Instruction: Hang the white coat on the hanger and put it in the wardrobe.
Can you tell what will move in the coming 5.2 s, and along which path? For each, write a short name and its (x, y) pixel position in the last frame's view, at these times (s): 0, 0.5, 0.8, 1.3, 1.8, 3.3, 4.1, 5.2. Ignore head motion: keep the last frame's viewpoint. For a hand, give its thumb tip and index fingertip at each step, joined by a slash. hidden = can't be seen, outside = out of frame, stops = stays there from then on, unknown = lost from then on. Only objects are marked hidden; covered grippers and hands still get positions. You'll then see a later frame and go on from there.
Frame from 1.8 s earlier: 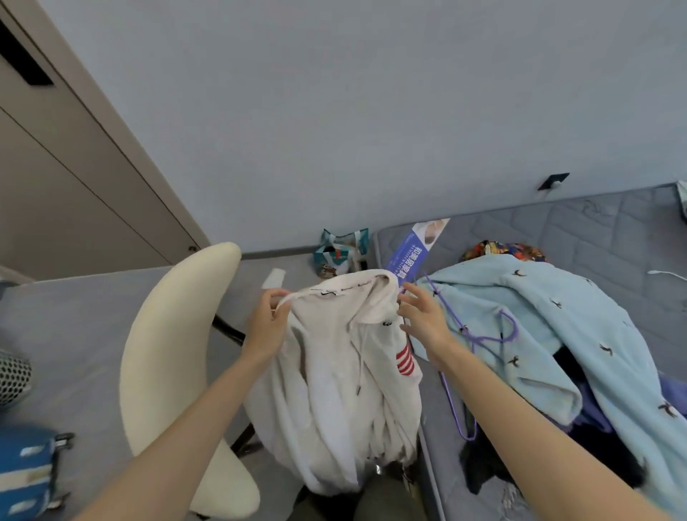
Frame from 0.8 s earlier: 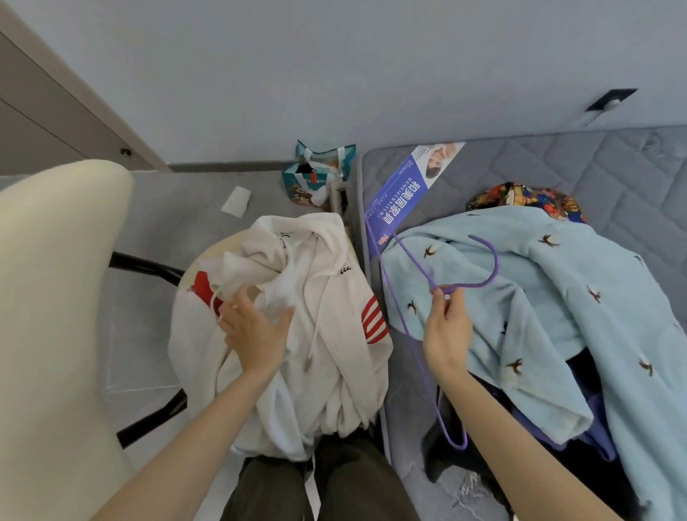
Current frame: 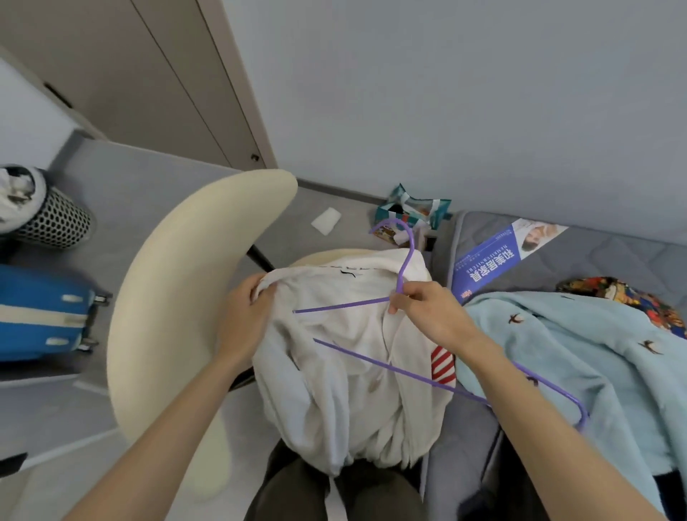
purple hanger: (413, 333) (398, 336) (383, 354) (379, 329) (374, 323) (349, 296) (341, 280) (344, 270)
left hand: (270, 284)/(281, 280) (264, 300)/(273, 307) (271, 300)/(271, 321) (301, 344)/(287, 321) (306, 324)/(277, 322) (354, 339)/(338, 301) (348, 306)/(349, 307) (335, 354)/(317, 330)
right hand: (394, 295)/(389, 314) (407, 302)/(403, 321) (383, 326)/(380, 346) (371, 303)/(368, 319) (362, 297)/(362, 314) (399, 285)/(402, 282) (368, 324)/(403, 304) (386, 346)/(389, 328)

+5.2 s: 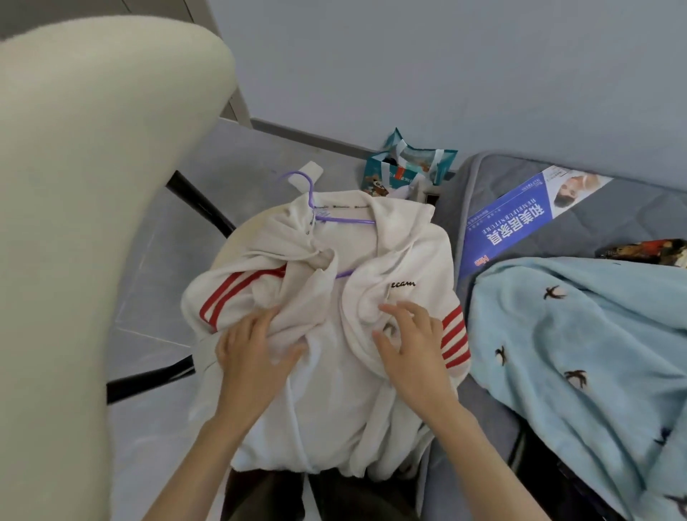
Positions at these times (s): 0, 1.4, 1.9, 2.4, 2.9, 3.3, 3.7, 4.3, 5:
white zip hoodie with red stripes: (331, 338) (302, 365) (300, 380) (293, 394) (318, 375) (320, 410) (315, 443) (319, 368) (319, 373)
left hand: (302, 340)/(277, 305) (223, 407)/(225, 367) (301, 470)/(299, 454) (250, 503)/(250, 467) (336, 439)/(308, 379) (267, 459)/(298, 450) (242, 395)/(294, 329) (299, 457)/(305, 446) outside/(352, 516)
right hand: (375, 330)/(379, 305) (340, 419)/(334, 390) (329, 396)/(319, 391) (365, 358)/(352, 344) (391, 454)/(380, 425) (421, 436)/(419, 462) (451, 366)/(447, 372) (369, 469)/(382, 462) (382, 465)/(383, 467)

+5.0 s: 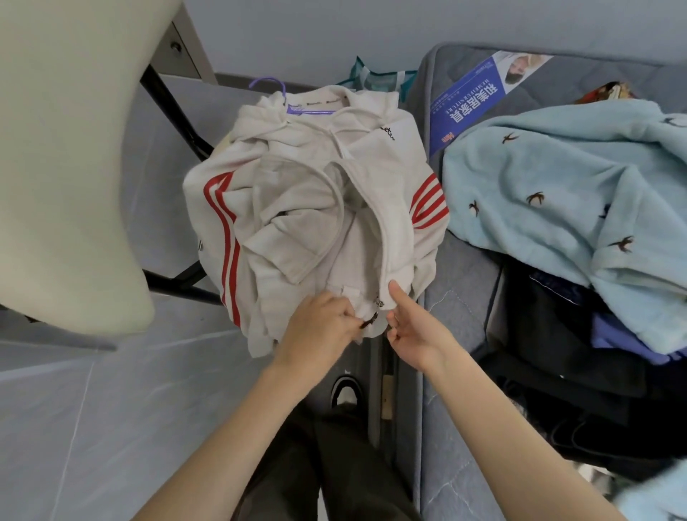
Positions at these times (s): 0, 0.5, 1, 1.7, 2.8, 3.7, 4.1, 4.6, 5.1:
left hand: (362, 332)/(363, 327) (378, 266)/(381, 268) (369, 254)/(368, 250) (326, 268)/(319, 273) (346, 296)/(338, 298) (341, 296)/(335, 291) (342, 301)/(335, 293) (349, 304)/(341, 306) (349, 307)/(327, 321)
right hand: (383, 285)/(384, 290) (371, 298)/(385, 311) (361, 307)/(355, 309) (352, 304)/(345, 307) (356, 312)/(353, 314) (350, 323)/(345, 325) (350, 321)/(346, 324) (354, 317)/(350, 320) (356, 319)/(353, 319)

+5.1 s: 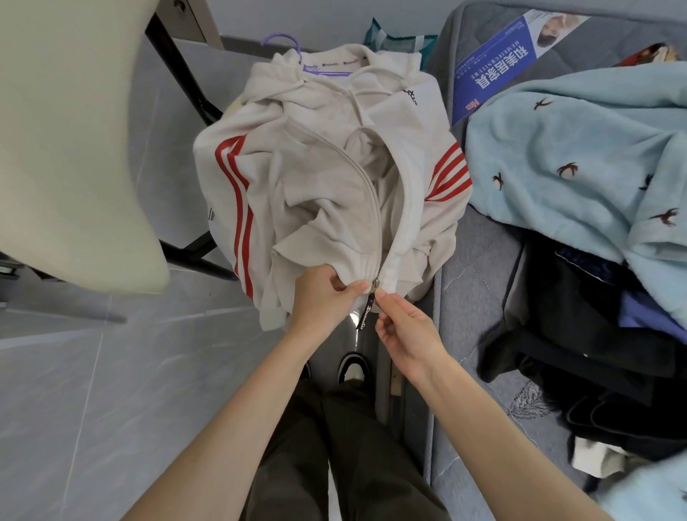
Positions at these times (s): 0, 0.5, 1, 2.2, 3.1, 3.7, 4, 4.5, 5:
white zip hoodie with red stripes: (331, 180) (331, 183) (331, 187) (324, 210) (308, 223) (308, 211) (310, 206) (321, 173) (321, 157)
left hand: (367, 280)/(345, 293) (368, 288)/(345, 298) (371, 292)/(346, 300) (333, 351)/(329, 367) (294, 385)/(301, 388) (322, 331)/(309, 340) (307, 345)/(279, 335) (337, 221)/(323, 252) (353, 112)/(314, 132)
right hand: (375, 292)/(373, 291) (374, 301)/(369, 306) (372, 307)/(367, 314) (352, 344)/(355, 361) (330, 316)/(336, 335) (336, 265)/(339, 276) (336, 141)/(342, 153) (360, 113)/(369, 119) (339, 24)/(351, 23)

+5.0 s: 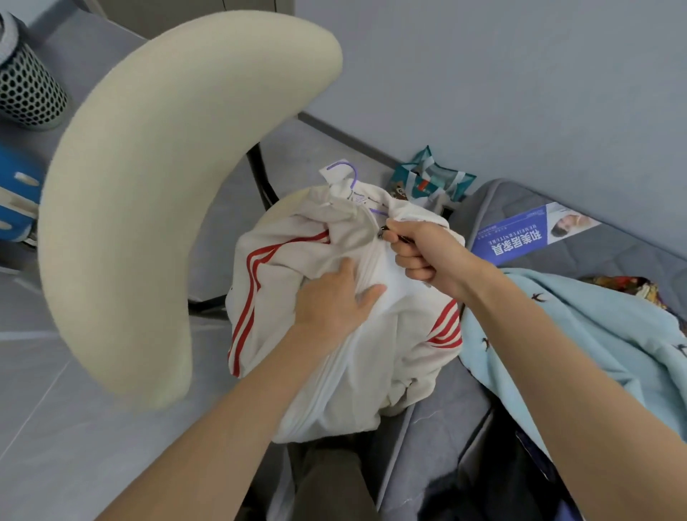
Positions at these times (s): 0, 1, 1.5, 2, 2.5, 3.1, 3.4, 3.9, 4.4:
white zip hoodie with red stripes: (343, 312) (346, 313) (355, 310) (339, 477) outside hidden hidden hidden hidden
purple hanger: (355, 196) (353, 201) (393, 206) outside hidden hidden hidden hidden hidden
left hand: (380, 280)/(345, 279) (332, 280)/(320, 286) (333, 219)/(312, 194) (217, 520)/outside unknown
right hand: (389, 226)/(397, 239) (364, 211)/(360, 209) (381, 207)/(401, 233) (388, 507)/outside unknown

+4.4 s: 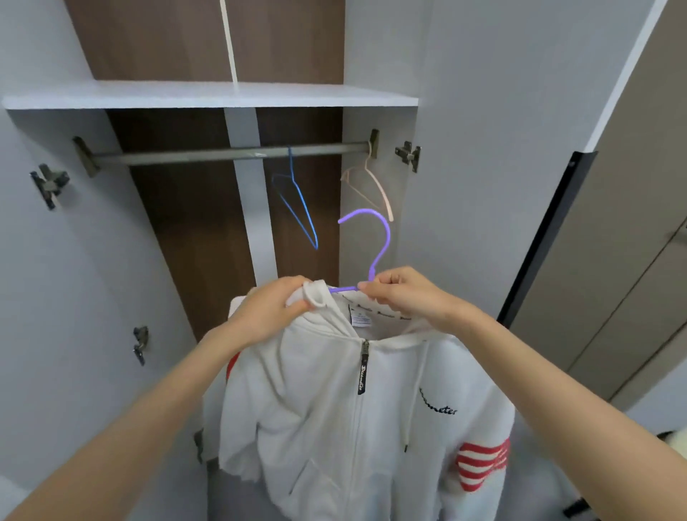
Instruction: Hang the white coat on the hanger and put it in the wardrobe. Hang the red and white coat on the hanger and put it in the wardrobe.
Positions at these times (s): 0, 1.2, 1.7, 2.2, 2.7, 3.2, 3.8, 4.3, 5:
white zip hoodie with red stripes: (365, 414) (246, 249) (238, 247) (249, 253) (246, 246) (246, 243) (256, 260) stops
purple hanger: (367, 286) (235, 171) (233, 179) (235, 191) (237, 193) (236, 188) (236, 185) (236, 185) hidden
blue hanger: (296, 206) (296, 206) (296, 206) (296, 206) (296, 206) (299, 202) (331, 213) (363, 290) outside
left hand: (316, 300)/(316, 291) (243, 199)/(241, 197) (238, 197)/(228, 201) (251, 214)/(241, 221) (249, 215)/(244, 215) (242, 205)/(240, 209) (267, 197)/(260, 179) (333, 270)/(338, 266) (543, 488)/(557, 500)
right hand: (358, 287)/(381, 300) (232, 174)/(226, 175) (231, 178)/(222, 180) (233, 190)/(226, 193) (259, 183)/(251, 182) (298, 187)/(298, 181) (328, 195)/(331, 202) (379, 269)/(387, 278) outside

